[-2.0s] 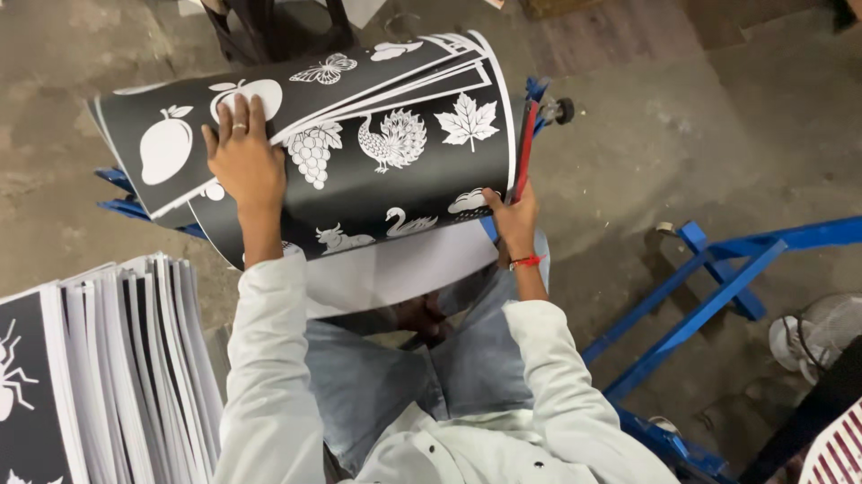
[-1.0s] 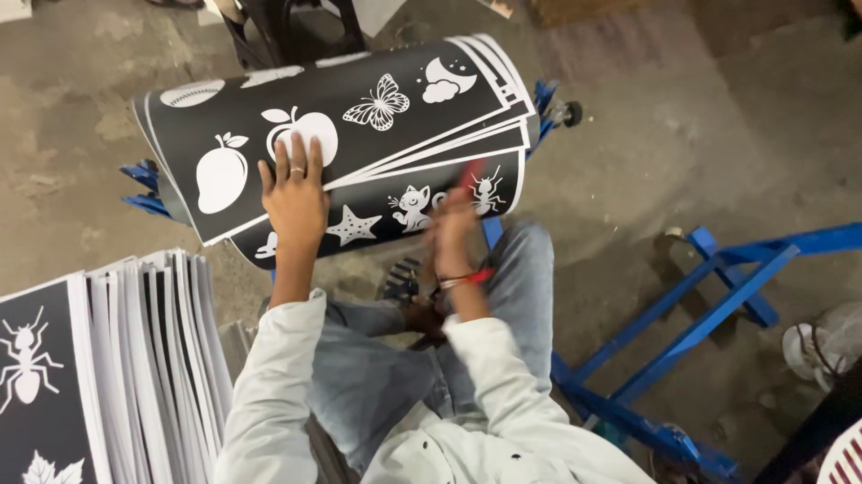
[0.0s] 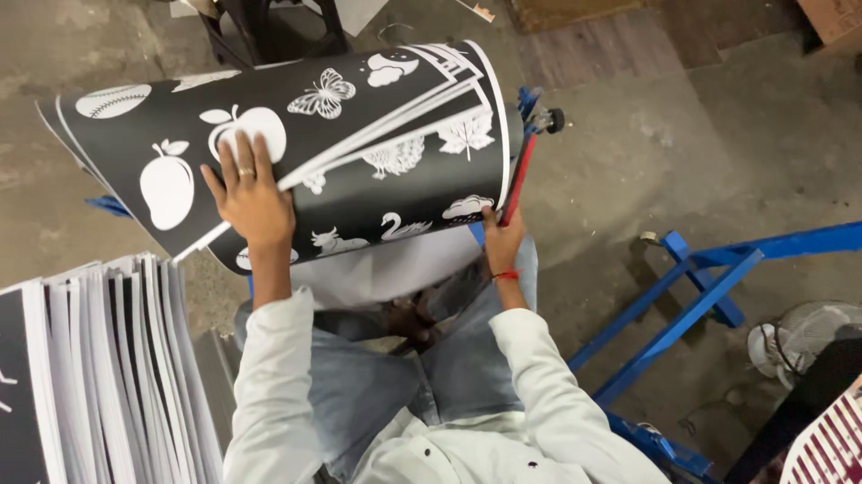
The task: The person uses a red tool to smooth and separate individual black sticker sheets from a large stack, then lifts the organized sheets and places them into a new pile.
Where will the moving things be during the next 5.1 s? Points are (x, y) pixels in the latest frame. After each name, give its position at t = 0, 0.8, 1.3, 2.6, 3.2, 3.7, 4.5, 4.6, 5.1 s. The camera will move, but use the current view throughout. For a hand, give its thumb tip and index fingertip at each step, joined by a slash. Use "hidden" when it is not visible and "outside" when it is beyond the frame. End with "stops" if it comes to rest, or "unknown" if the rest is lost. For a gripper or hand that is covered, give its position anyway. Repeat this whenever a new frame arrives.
red tool with wooden handle: (516, 188) (442, 221) (523, 153) (394, 273) (515, 171) (516, 220) (407, 260) (430, 239) (512, 197)
bundle of black sticker sheets: (276, 118) (327, 126) (271, 78) (315, 140) (290, 82) (288, 145) (324, 134) (324, 116) (301, 106)
roll of black printed sheets: (384, 195) (392, 223) (363, 172) (422, 224) (382, 175) (417, 227) (406, 216) (373, 213) (379, 193)
left hand: (274, 180)/(257, 132) (323, 195)/(315, 148) (264, 115)/(257, 75) (296, 217)/(297, 184) (273, 140)/(255, 94) (291, 249)/(278, 200) (325, 215)/(302, 168) (302, 178)/(286, 132) (294, 165)/(275, 116)
right hand: (484, 206)/(497, 202) (444, 190)/(428, 213) (476, 176)/(495, 171) (382, 244)/(382, 274) (484, 188)/(498, 190) (496, 217)/(496, 223) (396, 234)/(397, 255) (415, 214)/(419, 227) (478, 209)/(495, 203)

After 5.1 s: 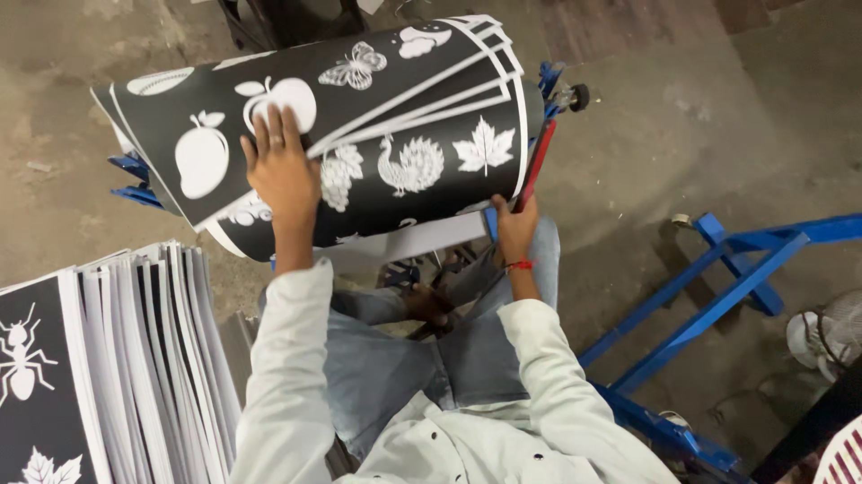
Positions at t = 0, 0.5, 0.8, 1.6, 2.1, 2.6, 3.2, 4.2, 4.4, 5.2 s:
red tool with wooden handle: (529, 181) (528, 185) (404, 262) (531, 167) (539, 201) (414, 258) (552, 139) (550, 172) (495, 186) (406, 309)
bundle of black sticker sheets: (310, 94) (327, 104) (333, 120) (304, 89) (303, 117) (325, 123) (309, 58) (338, 91) (341, 96) (336, 86)
roll of black printed sheets: (391, 181) (388, 199) (426, 205) (389, 180) (398, 208) (426, 202) (371, 148) (393, 196) (381, 196) (381, 196)
left hand: (305, 155)/(283, 106) (327, 166)/(308, 116) (331, 199)/(324, 160) (290, 140)/(273, 94) (293, 201)/(282, 148) (333, 212)/(323, 169) (280, 91)/(275, 64) (323, 161)/(309, 111) (333, 166)/(320, 117) (301, 147)/(305, 111)
right hand: (493, 195)/(512, 188) (518, 180)/(501, 194) (400, 214)/(396, 239) (501, 187)/(514, 182) (517, 196)/(511, 204) (410, 212)/(402, 229) (504, 145)/(529, 149) (532, 172)/(511, 186) (478, 174)/(460, 192) (434, 302)/(435, 308)

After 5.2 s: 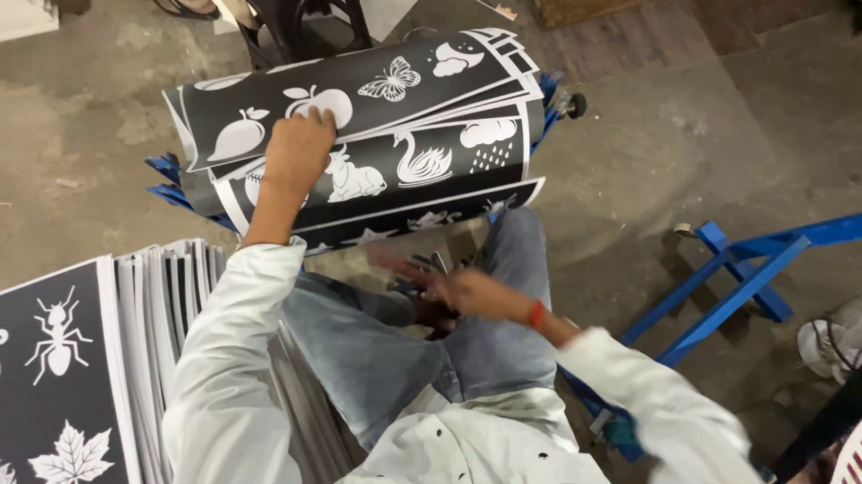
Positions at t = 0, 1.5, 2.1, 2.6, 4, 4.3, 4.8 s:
red tool with wooden handle: (418, 273) (497, 350) stops
bundle of black sticker sheets: (350, 94) (398, 186) (382, 172) (362, 155) (378, 210) (397, 157) (401, 175)
left hand: (317, 149)/(322, 116) (246, 293)/(236, 294) (247, 298)/(262, 292) (285, 344)/(295, 306) (238, 311)/(213, 299) (192, 271)/(163, 249) (212, 273)/(193, 255)
right hand: (441, 293)/(442, 301) (531, 217)/(522, 210) (528, 220)/(524, 211) (476, 241)/(475, 235) (536, 118)/(533, 104) (596, 156)/(609, 134) (613, 152)/(619, 128)

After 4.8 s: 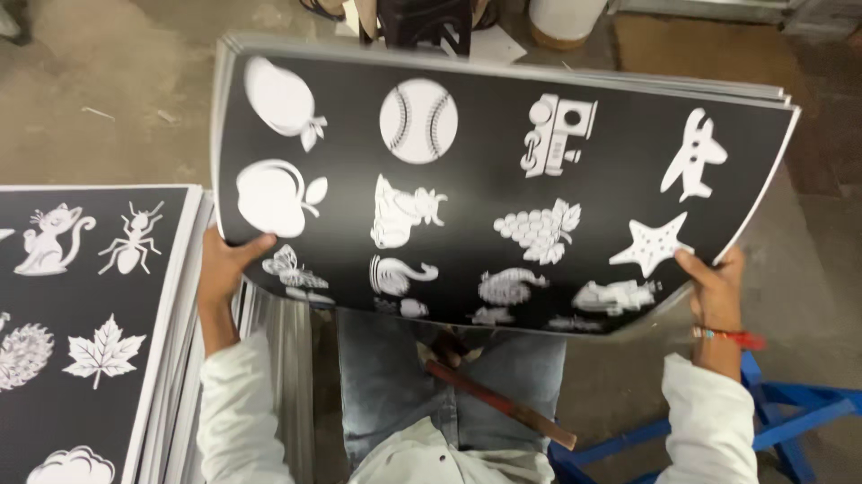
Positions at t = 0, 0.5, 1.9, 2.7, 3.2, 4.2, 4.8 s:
red tool with wooden handle: (498, 403) (498, 403) (498, 403) hidden hidden (466, 374) (496, 332)
bundle of black sticker sheets: (471, 208) (465, 205) (503, 176) outside (18, 380) (157, 278) (157, 278)
left hand: (274, 238)/(263, 216) (275, 223)/(260, 211) (330, 296)/(311, 279) outside outside unknown
right hand: (678, 255)/(690, 234) (695, 264)/(712, 261) (600, 308)/(622, 301) (218, 160)/(228, 158) (189, 186)/(188, 156) (476, 403)/(481, 382) (503, 358)/(497, 367)

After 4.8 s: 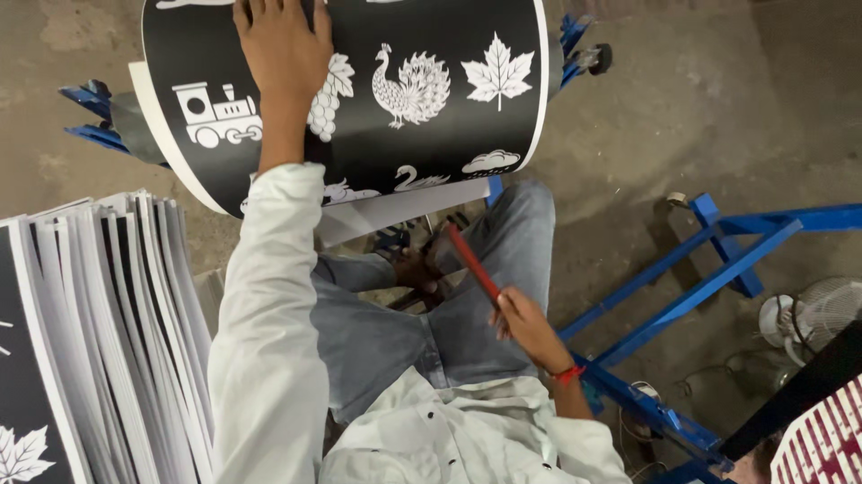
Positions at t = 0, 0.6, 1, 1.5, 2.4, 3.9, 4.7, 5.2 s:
red tool with wooden handle: (490, 289) (522, 179) (537, 118) (397, 217) (544, 155) (533, 141) (424, 231) (556, 120)
bundle of black sticker sheets: (357, 94) (354, 98) (345, 20) (352, 67) (315, 61) (289, 38) (344, 77) outside
roll of black printed sheets: hidden hidden (358, 142) (378, 179) (385, 158) (377, 143) (388, 180) (366, 111)
left hand: (317, 3)/outside (340, 103)/(308, 72) (331, 56)/(290, 11) (310, 149)/(309, 75) (282, 132)/(276, 79) (266, 121)/(249, 60) (299, 147)/(311, 103) (234, 67)/(220, 5)
right hand: (501, 299)/(497, 309) (519, 189)/(508, 185) (537, 123)/(523, 122) (377, 192)/(369, 200) (503, 165)/(526, 165) (509, 162)/(521, 160) (412, 193)/(405, 207) (522, 134)/(531, 142)

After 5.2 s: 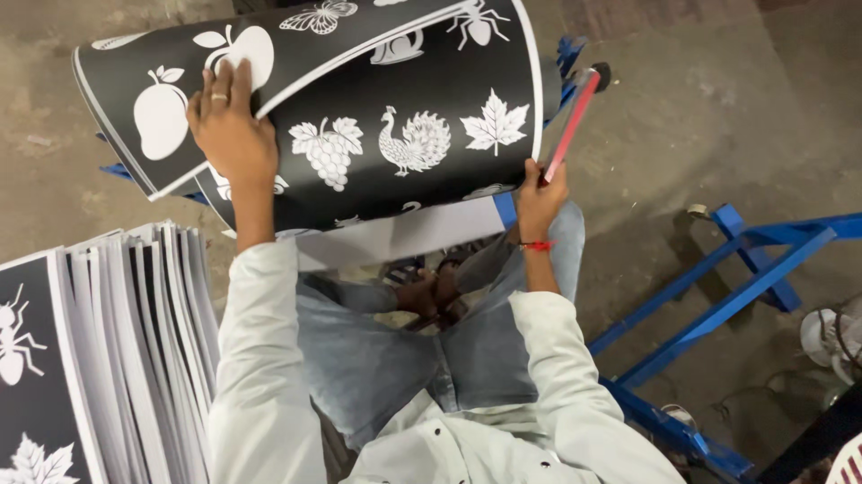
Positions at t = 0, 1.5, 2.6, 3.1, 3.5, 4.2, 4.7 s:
red tool with wooden handle: (563, 145) (433, 232) (569, 144) (548, 169) (512, 179) (568, 142) (552, 159)
bundle of black sticker sheets: (283, 47) (350, 124) (308, 52) (321, 86) (362, 84) (309, 49) (320, 78)
roll of black printed sheets: (377, 148) (392, 204) (382, 149) (401, 175) (401, 190) (382, 149) (395, 166)
left hand: (256, 116)/(243, 63) (330, 197)/(330, 145) (275, 110)/(269, 61) (288, 158)/(280, 109) (338, 151)/(332, 99) (271, 102)/(273, 55) (295, 162)/(289, 102)
right hand: (529, 161)/(539, 168) (426, 212)/(417, 212) (538, 158)/(548, 169) (542, 178)/(529, 190) (526, 143)/(504, 149) (535, 160)/(548, 167) (548, 173)/(534, 182)

